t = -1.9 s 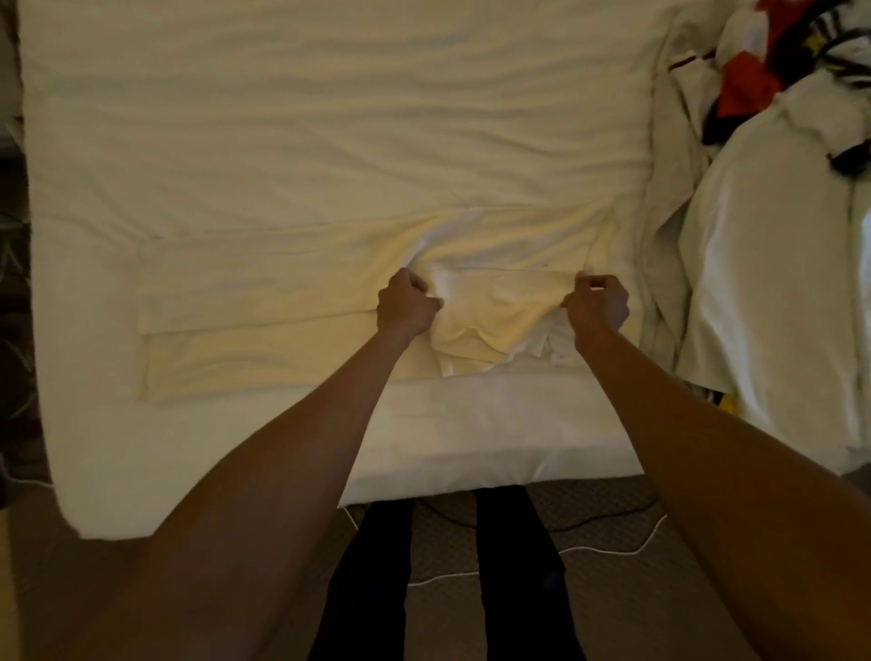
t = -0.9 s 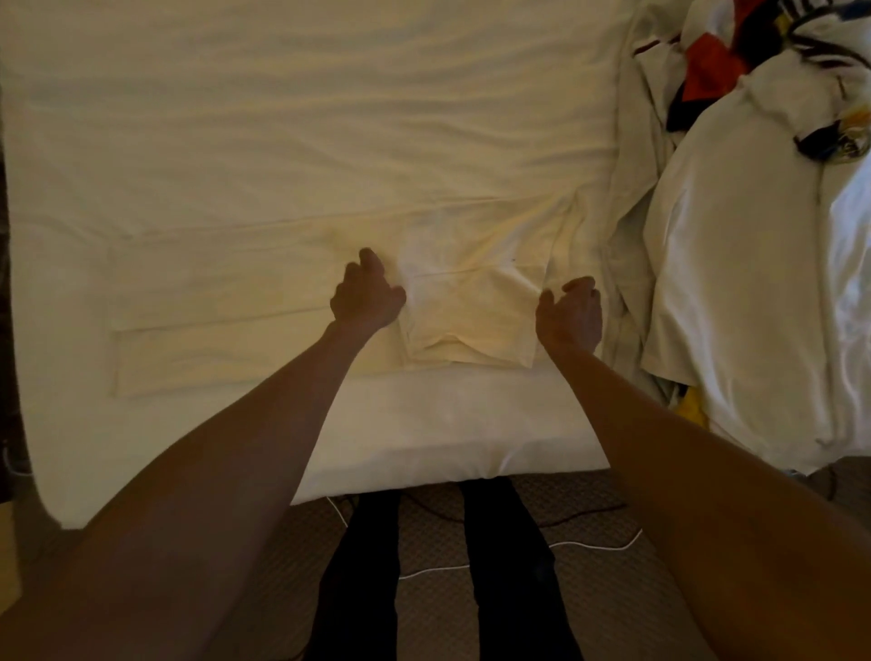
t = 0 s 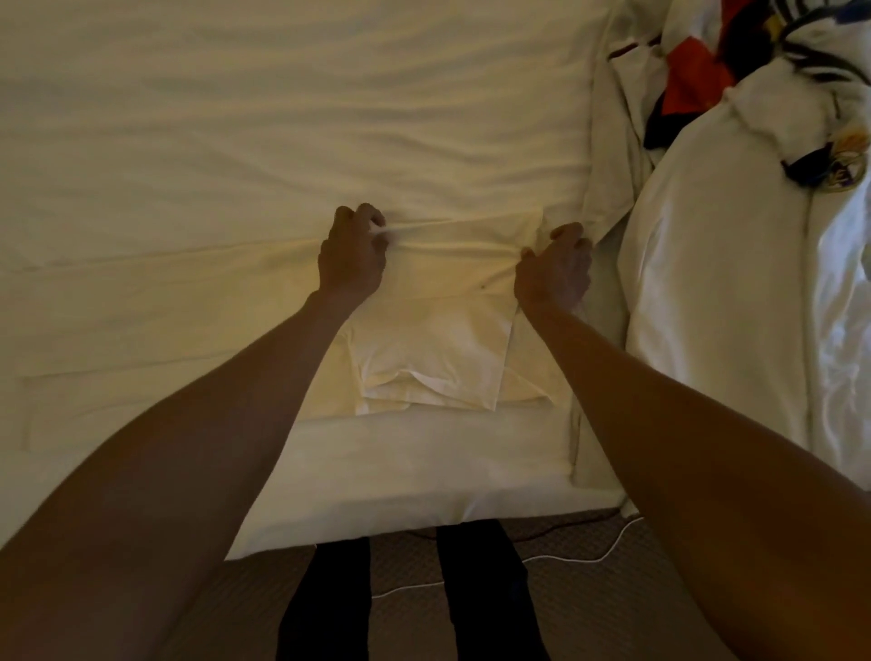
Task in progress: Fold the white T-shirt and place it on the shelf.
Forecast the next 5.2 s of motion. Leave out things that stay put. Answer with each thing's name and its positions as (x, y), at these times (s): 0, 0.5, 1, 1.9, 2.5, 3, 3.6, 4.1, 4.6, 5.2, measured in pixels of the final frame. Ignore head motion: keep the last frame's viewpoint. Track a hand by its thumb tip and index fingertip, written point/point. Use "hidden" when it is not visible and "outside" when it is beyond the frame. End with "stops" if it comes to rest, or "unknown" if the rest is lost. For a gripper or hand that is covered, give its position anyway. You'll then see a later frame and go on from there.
white T-shirt with football player print: (302, 334) (314, 327) (287, 333) (294, 330) (294, 330) (316, 326) (292, 334) (286, 333) (296, 333) (247, 346)
left hand: (384, 233)/(379, 226) (298, 296)/(274, 255) (201, 296)/(178, 259) (211, 316)/(208, 285) (487, 420)/(494, 381) (490, 350)/(488, 361) (339, 233)/(347, 247) (340, 235)/(334, 252) (347, 334)/(317, 320) (10, 411)/outside
right hand: (531, 251)/(557, 240) (362, 298)/(381, 258) (260, 283)/(266, 246) (274, 275)/(282, 276) (547, 335)/(540, 341) (544, 305)/(523, 279) (510, 236)/(506, 232) (512, 230)/(516, 217) (412, 305)/(428, 285) (59, 347)/(66, 329)

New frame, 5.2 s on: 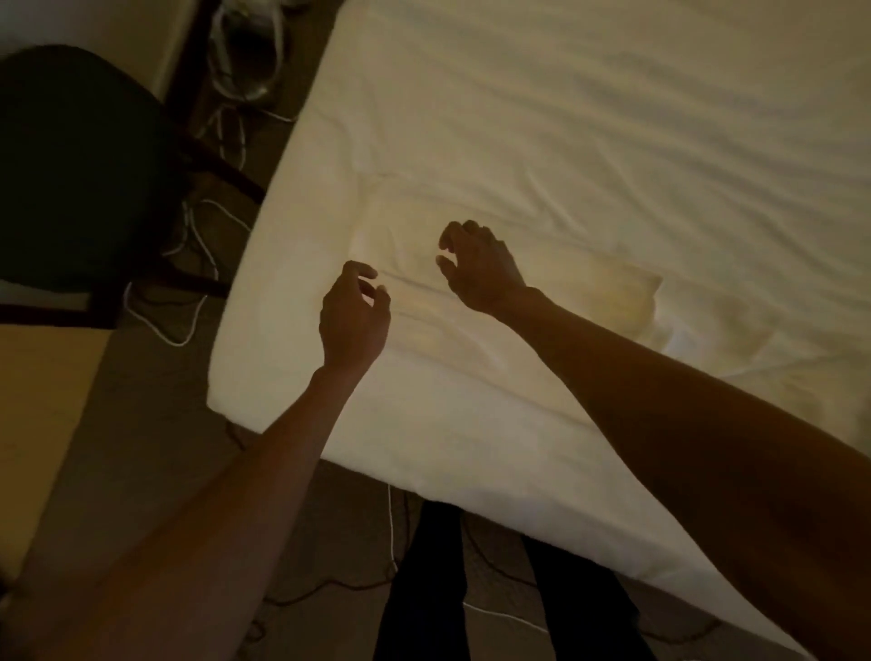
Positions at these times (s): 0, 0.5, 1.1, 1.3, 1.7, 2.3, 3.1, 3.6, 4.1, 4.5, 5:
white T-shirt with football player print: (599, 334) (528, 345) (559, 343) (577, 354) (704, 382) (696, 371) (723, 384) (722, 374) (806, 382) (758, 339) hidden
left hand: (382, 287)/(374, 276) (363, 281)/(334, 267) (372, 273)/(367, 271) (411, 278)/(403, 270) (590, 316)/(581, 327) (845, 446)/(814, 480) (804, 534)/(817, 493) (811, 470)/(796, 453) (794, 412)/(805, 399) (658, 329)/(664, 266) unknown
right hand: (442, 256)/(446, 243) (382, 238)/(358, 205) (384, 230)/(390, 200) (426, 221)/(474, 218) (627, 258)/(688, 253) (854, 360)/outside outside (859, 341)/(845, 348) outside outside unknown

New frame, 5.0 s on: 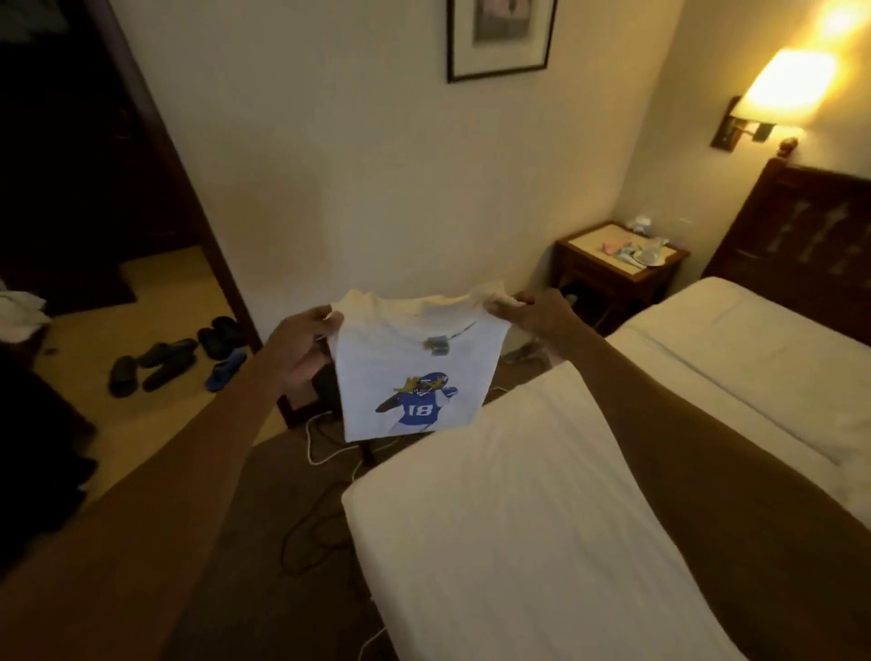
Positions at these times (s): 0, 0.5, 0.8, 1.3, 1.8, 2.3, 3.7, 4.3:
white T-shirt with football player print: (415, 371) (194, 256) (67, 237) outside outside outside outside outside
left hand: (342, 322)/(353, 317) outside/(27, 162) outside outside outside outside outside outside
right hand: (487, 304)/(510, 326) (205, 122)/(236, 152) (37, 58)/(69, 96) outside outside outside outside outside

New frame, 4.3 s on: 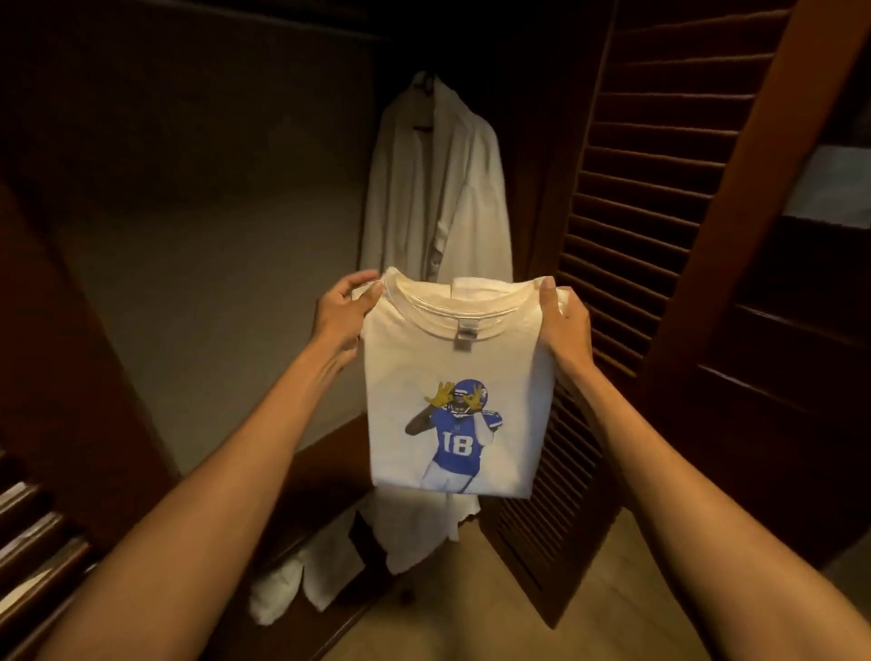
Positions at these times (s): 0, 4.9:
white T-shirt with football player print: (457, 390) (273, 507)
left hand: (383, 289)/(379, 277) (293, 494)/(287, 499)
right hand: (546, 283)/(534, 304) (305, 492)/(308, 489)

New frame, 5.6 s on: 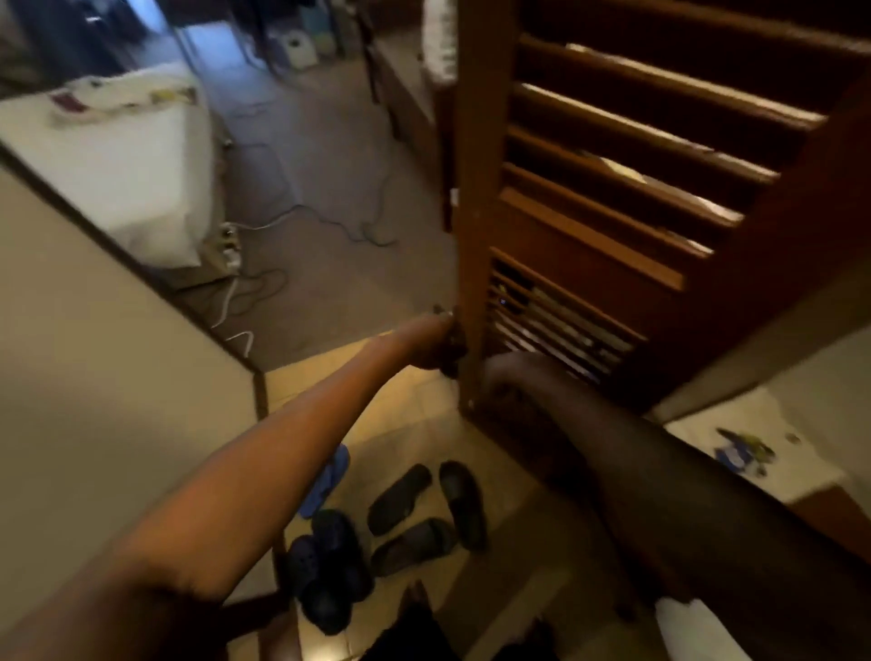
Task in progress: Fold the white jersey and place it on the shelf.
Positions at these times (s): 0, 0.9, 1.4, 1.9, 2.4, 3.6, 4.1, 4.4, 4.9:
left hand: (460, 348)/(460, 345) (164, 92)/(170, 101) (118, 4)/(123, 13) outside outside outside outside (55, 30)/(60, 34) (80, 80)/(74, 91)
right hand: (477, 406)/(484, 397) (218, 120)/(231, 122) (151, 15)/(155, 17) outside outside outside outside (64, 17)/(73, 22) (82, 64)/(83, 69)

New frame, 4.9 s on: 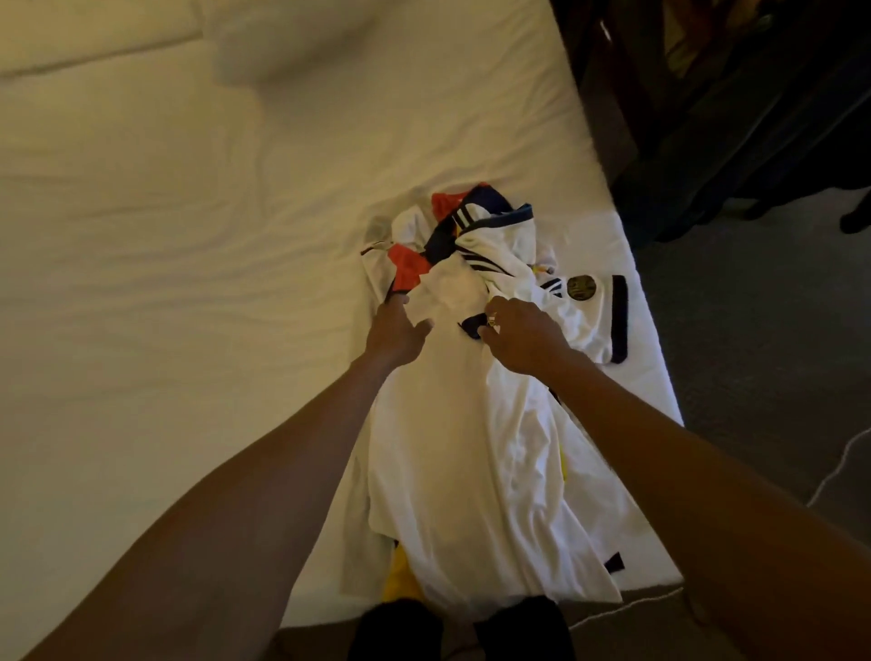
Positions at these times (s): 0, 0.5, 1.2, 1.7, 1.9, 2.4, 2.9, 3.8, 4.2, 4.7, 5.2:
white jersey with navy stripes: (483, 436) (478, 423) (289, 346) hidden hidden hidden hidden hidden hidden hidden hidden
left hand: (431, 318)/(405, 298) (414, 295)/(410, 320) outside unknown
right hand: (482, 325)/(492, 315) (476, 295)/(475, 296) outside unknown

